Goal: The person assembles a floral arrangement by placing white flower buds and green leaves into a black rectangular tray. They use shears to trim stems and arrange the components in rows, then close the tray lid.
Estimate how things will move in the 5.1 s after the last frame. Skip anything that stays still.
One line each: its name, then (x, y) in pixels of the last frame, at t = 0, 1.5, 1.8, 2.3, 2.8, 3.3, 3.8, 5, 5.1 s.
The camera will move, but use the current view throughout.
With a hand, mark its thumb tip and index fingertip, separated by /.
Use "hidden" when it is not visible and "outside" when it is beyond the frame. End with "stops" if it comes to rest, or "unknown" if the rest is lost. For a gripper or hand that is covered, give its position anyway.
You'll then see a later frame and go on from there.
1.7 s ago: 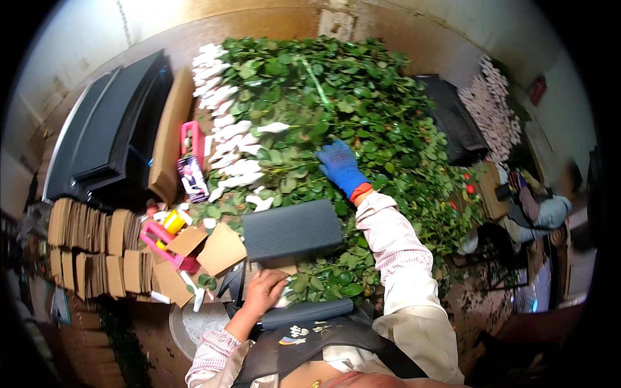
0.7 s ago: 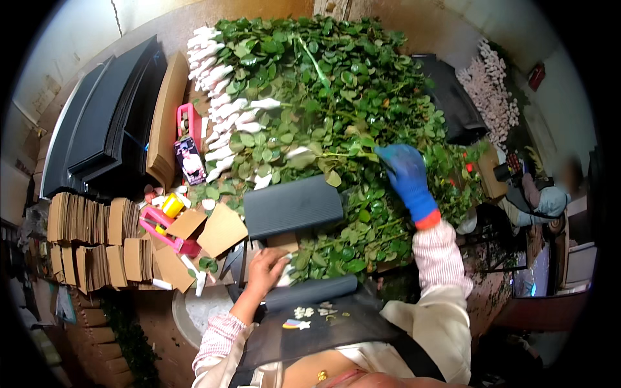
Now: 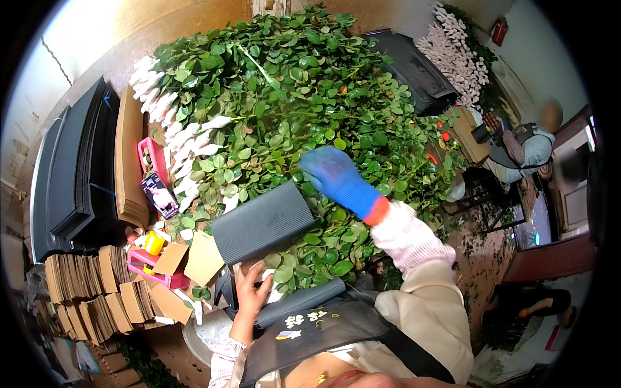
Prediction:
long-stemmed leafy rose: hidden (254, 137) (252, 106) (311, 247) (323, 252) hidden hidden hidden hidden
long-stemmed leafy rose: hidden hidden hidden hidden (327, 94) (252, 219) (316, 234) hidden hidden
right hand: (310, 175)/(304, 169) (307, 138)/(290, 119) (329, 129)/(311, 109) (373, 216)/(345, 214) (394, 114)/(387, 99) (304, 186)/(284, 181) (368, 219)/(352, 205) (354, 224)/(346, 209) (318, 275)/(304, 248)

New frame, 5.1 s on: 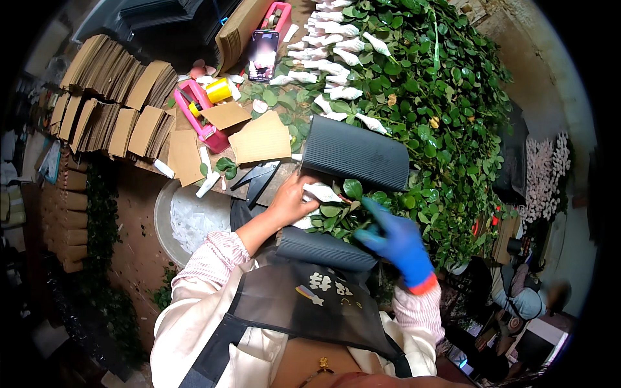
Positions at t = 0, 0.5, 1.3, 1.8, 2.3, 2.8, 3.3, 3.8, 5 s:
bunch of white net bud sleeves: hidden (312, 201) (305, 204) (293, 198) (284, 209) (265, 212) (270, 213) hidden hidden
left hand: (316, 202)/(315, 182) (315, 183)/(311, 173) (306, 182)/(295, 185) (299, 189)/(287, 195) (295, 208)/(286, 210) (281, 216)/(267, 213) (272, 208)/(267, 212) (305, 230)/(302, 187) (312, 206)/(301, 185)
right hand: (362, 236)/(368, 204) (346, 196)/(355, 192) (339, 203)/(346, 193) (334, 210)/(346, 195) (328, 221)/(345, 199) (334, 218)/(342, 201) (327, 229)/(332, 229) (335, 231)/(336, 229) (331, 208)/(335, 191)

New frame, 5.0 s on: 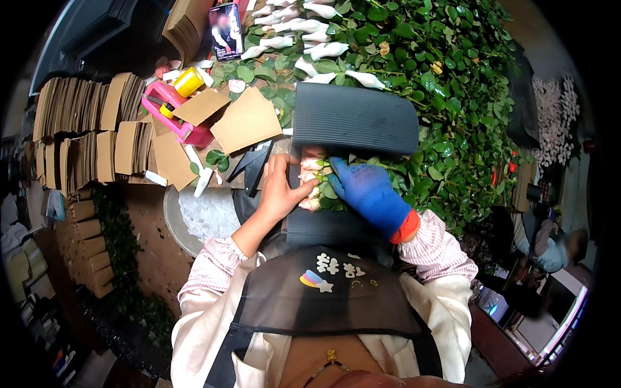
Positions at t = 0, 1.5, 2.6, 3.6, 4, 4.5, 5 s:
short black corrugated sheet: (355, 118) (351, 116) (350, 180) (343, 172) (345, 179) stops
small brown cardboard piece: (246, 120) (246, 120) (246, 120) (242, 117) (281, 187) (321, 177) (328, 175)
left hand: (315, 182)/(299, 162) (315, 171)/(304, 149) (329, 187)/(351, 166) (339, 199)/(349, 168) (336, 203)/(341, 171) (293, 186)/(302, 162) (308, 193)/(313, 187)
right hand: (336, 180)/(337, 160) (421, 126)/(418, 110) (369, 219)/(352, 200) (247, 137)/(242, 126) (301, 188)/(293, 164) (329, 182)/(342, 182) (415, 126)/(420, 110)

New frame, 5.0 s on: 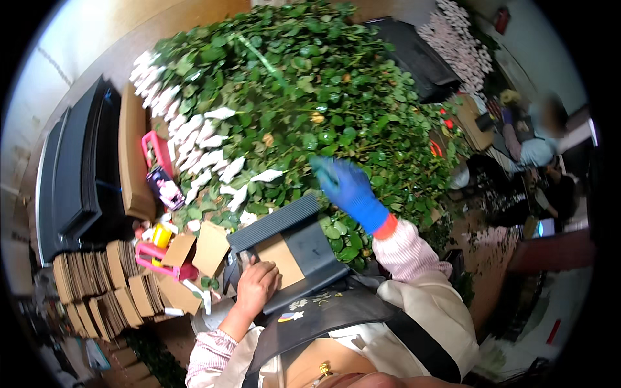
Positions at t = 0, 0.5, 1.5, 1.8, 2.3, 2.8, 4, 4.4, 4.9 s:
long-stemmed leafy rose: (315, 167) (304, 229) (331, 261) (331, 261) (331, 261) hidden hidden hidden hidden
long-stemmed leafy rose: hidden hidden (283, 147) (285, 161) (261, 187) (333, 249) (335, 250) hidden hidden
long-stemmed leafy rose: hidden hidden hidden hidden hidden hidden hidden (271, 138) (267, 155)
left hand: (278, 275)/(277, 270) (279, 284)/(273, 264) (285, 293)/(281, 282) (286, 294)/(282, 282) (286, 292)/(283, 280) (286, 291)/(281, 270) (286, 290)/(281, 272) (282, 283)/(281, 272) (282, 279)/(281, 270)
right hand: (318, 182)/(315, 167) (343, 214)/(331, 210) (308, 145)/(305, 142) (314, 157)/(313, 151) (307, 162)/(292, 152) (367, 233)/(362, 224) (330, 163)/(324, 155) (302, 127)/(298, 119) (307, 130)/(297, 123)

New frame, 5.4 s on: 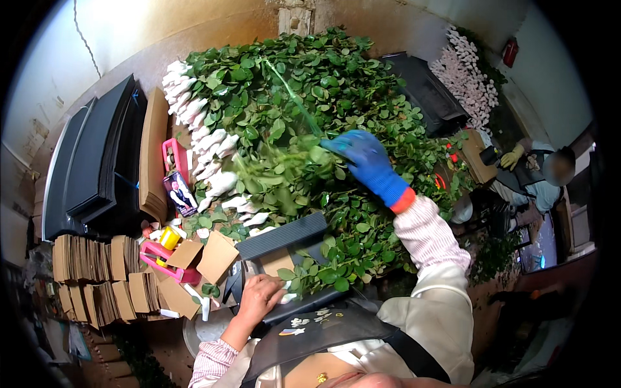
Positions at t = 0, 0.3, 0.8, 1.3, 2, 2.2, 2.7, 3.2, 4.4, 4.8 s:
long-stemmed leafy rose: (289, 165) (323, 256) (333, 264) hidden hidden hidden hidden hidden hidden hidden
long-stemmed leafy rose: hidden hidden (286, 179) (295, 172) (332, 261) hidden hidden hidden hidden hidden
long-stemmed leafy rose: hidden hidden hidden hidden (274, 166) (269, 186) (329, 255) (331, 256) hidden hidden
long-stemmed leafy rose: hidden hidden hidden hidden hidden hidden hidden (276, 154) (322, 255) hidden
left hand: (284, 293)/(282, 285) (284, 293)/(270, 271) (284, 294)/(278, 277) (282, 283)/(279, 277) (282, 284)/(279, 280) (281, 284)/(278, 279) (283, 282)/(276, 264) (283, 284)/(275, 263) (281, 281)/(273, 258) (284, 266)/(270, 257)
right hand: (344, 153)/(320, 145) (373, 237)/(351, 236) (322, 172)/(312, 165) (351, 153)/(333, 147) (304, 148)/(297, 142) (328, 162)/(313, 154) (368, 222)/(364, 213) (310, 138)/(298, 131) (353, 246)/(340, 223) (305, 255)/(304, 244)

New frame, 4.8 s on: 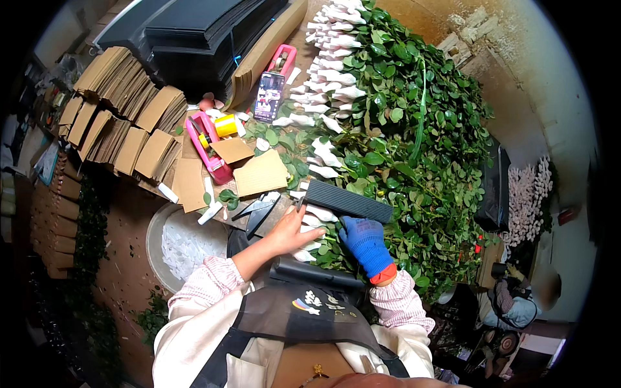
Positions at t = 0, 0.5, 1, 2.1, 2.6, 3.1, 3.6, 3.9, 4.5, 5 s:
bunch of white net bud sleeves: (314, 215) (283, 209) (290, 222) (279, 238) (250, 238) (280, 248) (195, 244) hidden hidden hidden
left hand: (320, 227)/(312, 210) (278, 210)/(282, 210) (301, 218)/(294, 222) (292, 242)/(281, 237) (265, 238)/(258, 235) (296, 251)/(288, 252) (222, 254)/(215, 244) (301, 255)/(294, 218) (303, 257)/(298, 218) (304, 246)/(304, 230)
right hand: (339, 231)/(344, 222) (337, 232)/(343, 224) (331, 231)/(340, 227) (324, 249)/(339, 222) (326, 252)/(337, 226) (319, 258)/(322, 255) (319, 261)/(321, 260) (317, 260)/(319, 259) (311, 255)/(317, 248) (314, 248)/(318, 237)

